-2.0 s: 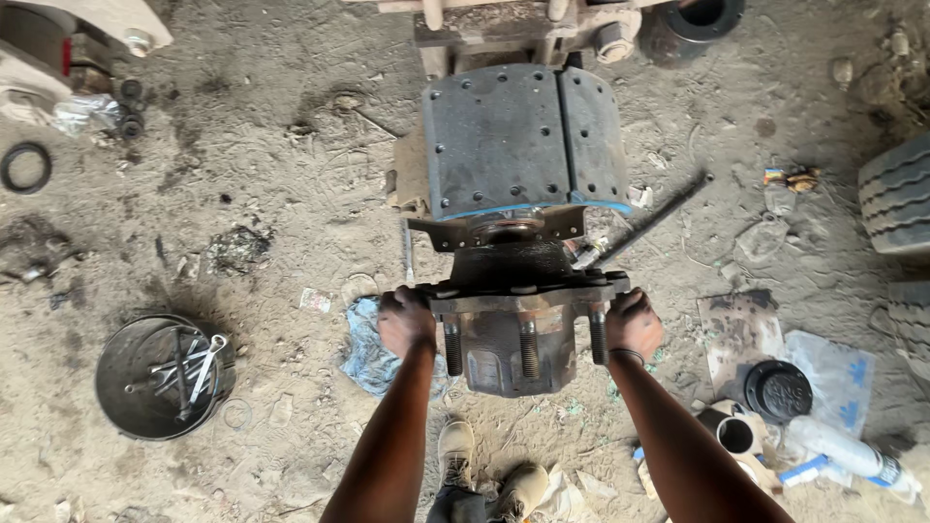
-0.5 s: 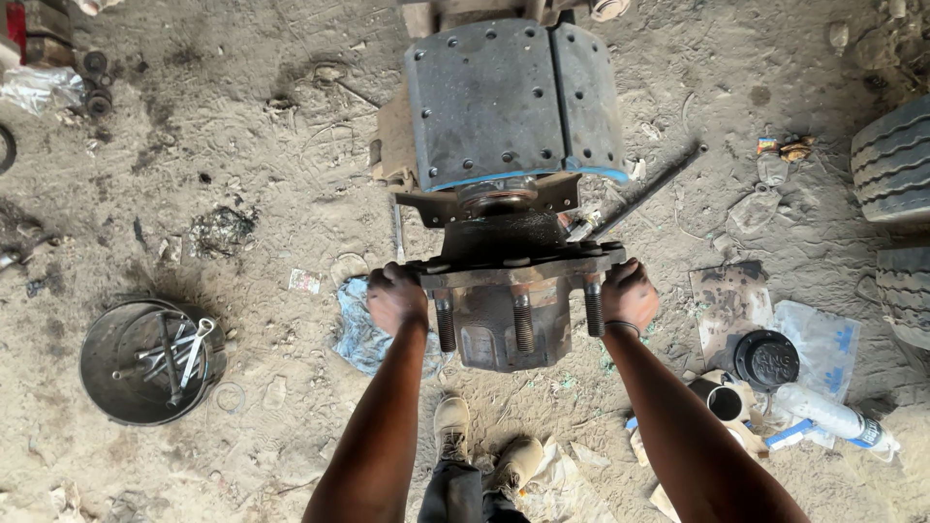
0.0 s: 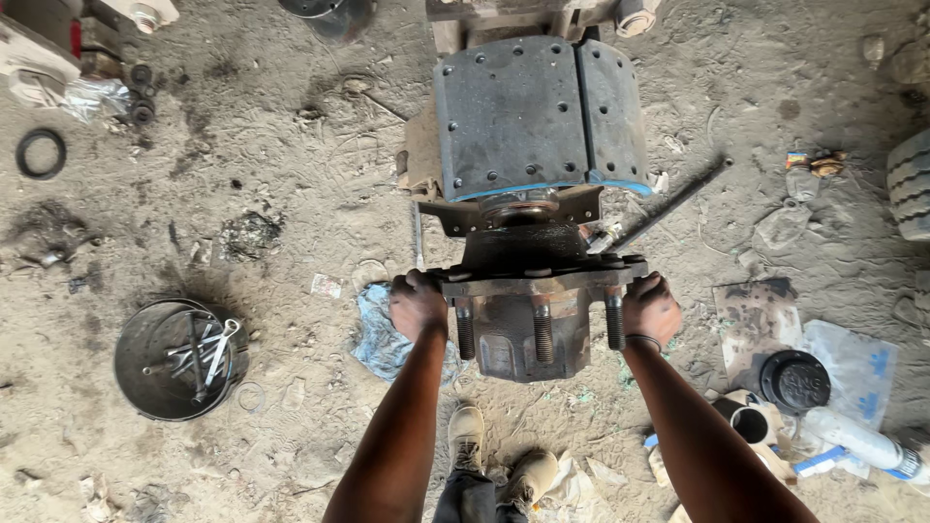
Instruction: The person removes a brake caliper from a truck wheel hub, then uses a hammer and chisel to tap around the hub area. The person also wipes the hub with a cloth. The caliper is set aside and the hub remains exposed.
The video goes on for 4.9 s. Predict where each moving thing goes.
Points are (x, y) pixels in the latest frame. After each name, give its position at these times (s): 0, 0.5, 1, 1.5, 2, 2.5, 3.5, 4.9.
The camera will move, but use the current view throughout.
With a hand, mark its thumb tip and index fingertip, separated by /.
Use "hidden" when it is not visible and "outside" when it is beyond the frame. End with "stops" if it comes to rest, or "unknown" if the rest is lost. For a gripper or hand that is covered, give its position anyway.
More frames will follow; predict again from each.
left hand: (407, 273)/(419, 287) (406, 269)/(418, 286) (406, 270)/(409, 285) (406, 272)/(410, 288) (400, 277)/(410, 295) (399, 277)/(404, 291) (400, 280)/(412, 305) (397, 278)/(412, 294)

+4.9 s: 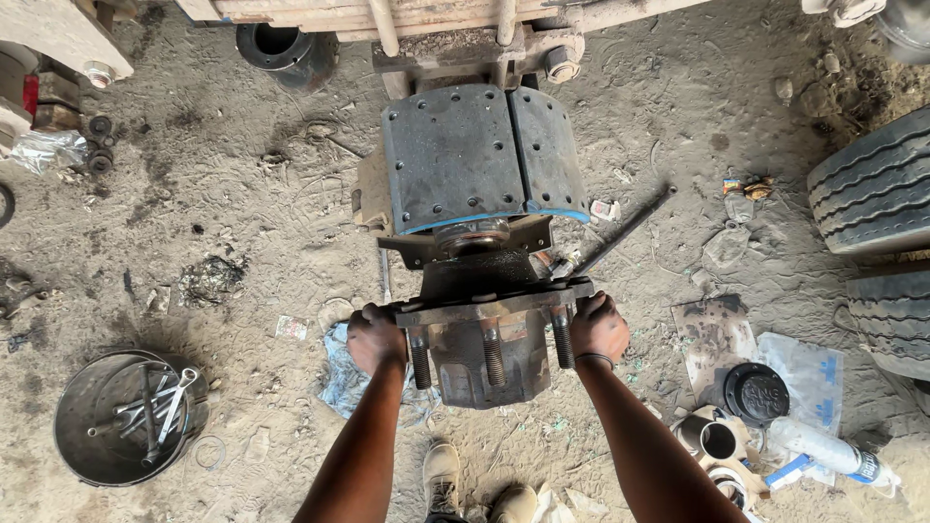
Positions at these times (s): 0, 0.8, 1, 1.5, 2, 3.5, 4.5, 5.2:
rusty studded wheel hub: (487, 328) (488, 331) (488, 330) (488, 330) (488, 328) (491, 328) (483, 308) (494, 329)
left hand: (363, 307)/(379, 323) (363, 306)/(380, 325) (362, 306)/(379, 326) (362, 302)/(376, 319) (364, 302)/(371, 315) (361, 299)/(378, 314) (360, 281)/(371, 289) (365, 303)/(372, 314)

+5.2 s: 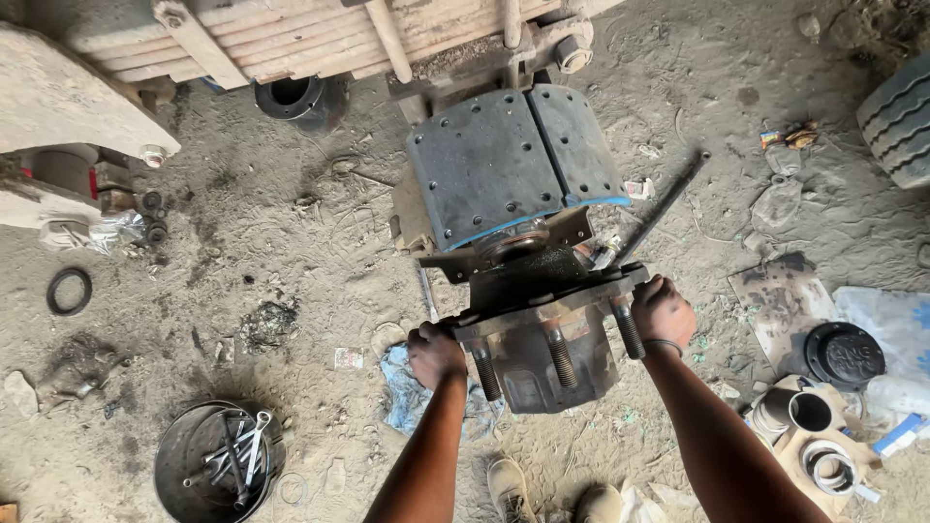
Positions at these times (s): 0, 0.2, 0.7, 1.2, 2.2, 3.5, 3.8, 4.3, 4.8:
rusty studded wheel hub: (545, 331) (547, 331) (545, 329) (544, 328) (542, 334) (552, 316) (552, 316) (552, 316) (577, 349)
left hand: (420, 324)/(427, 333) (420, 324)/(426, 334) (420, 324)/(430, 331) (419, 324)/(431, 333) (420, 325)/(427, 335) (469, 422)/(463, 438) outside (466, 513)/(460, 519) (457, 410)/(435, 394)
right hand: (657, 277)/(650, 290) (658, 279)/(651, 292) (657, 278)/(650, 292) (659, 276)/(651, 291) (663, 281)/(659, 293) (693, 370)/(694, 375) (734, 435)/(734, 436) (749, 423)/(744, 419) (683, 330)/(673, 330)

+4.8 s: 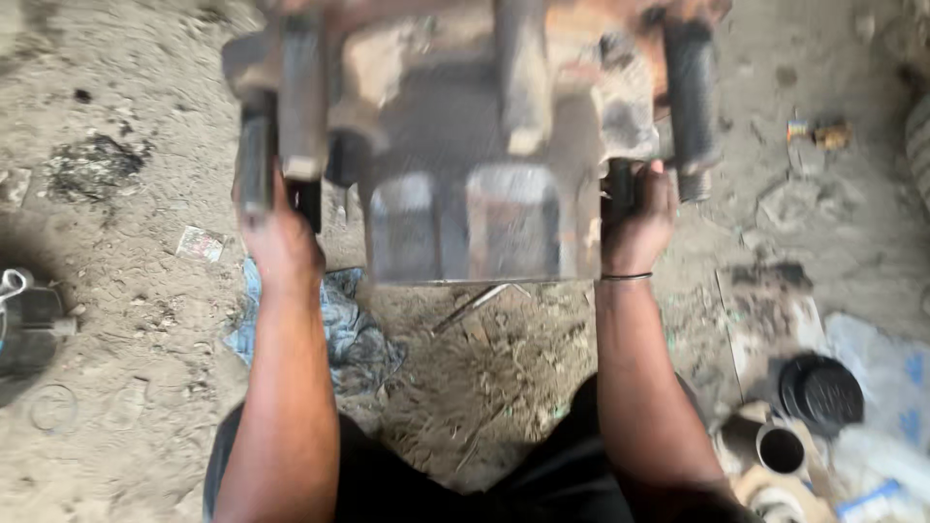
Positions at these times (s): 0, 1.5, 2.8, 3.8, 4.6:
rusty studded wheel hub: (480, 123) (451, 201) (446, 183) (445, 203) (448, 183)
left hand: (270, 180)/(245, 146) (265, 174)/(299, 193) (270, 161)/(282, 150) (253, 207)/(271, 218) (242, 173)/(257, 165)
right hand: (653, 167)/(638, 166) (622, 220)/(619, 188) (630, 201)/(640, 168) (633, 219)/(656, 197) (610, 181)/(637, 161)

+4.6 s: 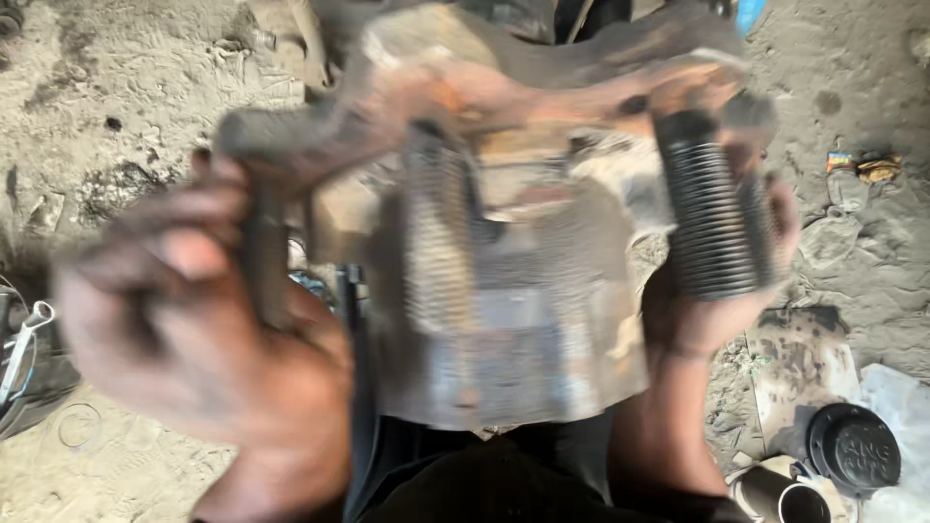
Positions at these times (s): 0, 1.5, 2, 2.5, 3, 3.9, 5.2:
rusty studded wheel hub: (504, 225) (481, 238) (488, 249) (529, 247) (507, 233) (507, 184) (495, 252)
left hand: (137, 215)/(178, 200) (178, 218)/(202, 205) (174, 234)/(210, 231) (149, 222)/(179, 203) (187, 242)/(176, 240) (93, 237)/(144, 193) (205, 232)/(221, 204)
right hand: (726, 218)/(765, 188) (682, 276)/(718, 230) (798, 292)/(836, 252) (801, 243)/(862, 208) (790, 247)/(817, 215) (739, 245)/(758, 239) (732, 272)/(747, 254)

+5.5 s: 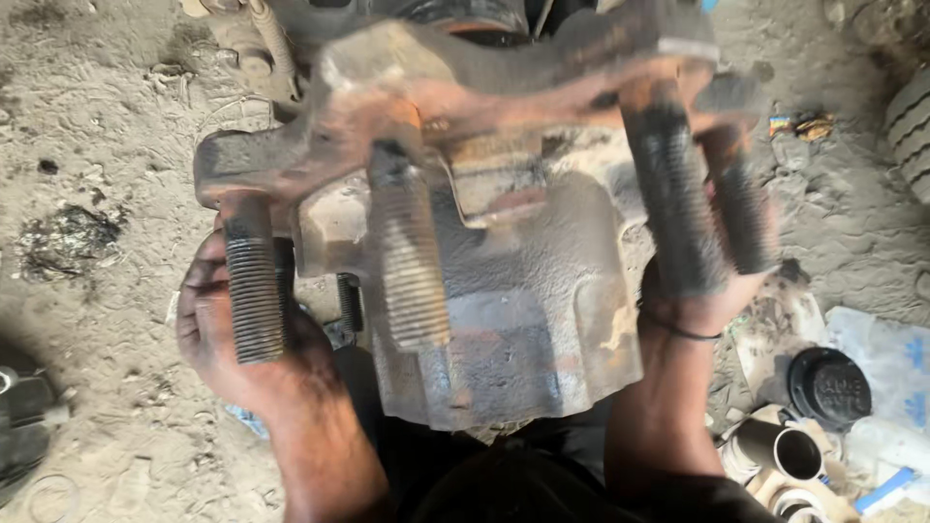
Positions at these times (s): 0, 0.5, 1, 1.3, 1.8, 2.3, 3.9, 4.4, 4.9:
rusty studded wheel hub: (497, 225) (463, 250) (483, 263) (467, 188) (496, 225) (491, 249) (442, 265) (409, 266) (468, 225)
left hand: (205, 278)/(223, 245) (191, 264)/(214, 236) (195, 266)/(206, 231) (166, 257)/(174, 229) (237, 285)/(228, 250) (232, 281)/(262, 258) (275, 300)/(244, 267) (273, 300)/(244, 263) (240, 279)/(215, 249)
right hand: (734, 187)/(716, 174) (687, 219)/(695, 182) (711, 201)/(697, 179) (672, 229)/(679, 219) (724, 179)/(725, 155) (736, 197)/(771, 173) unknown

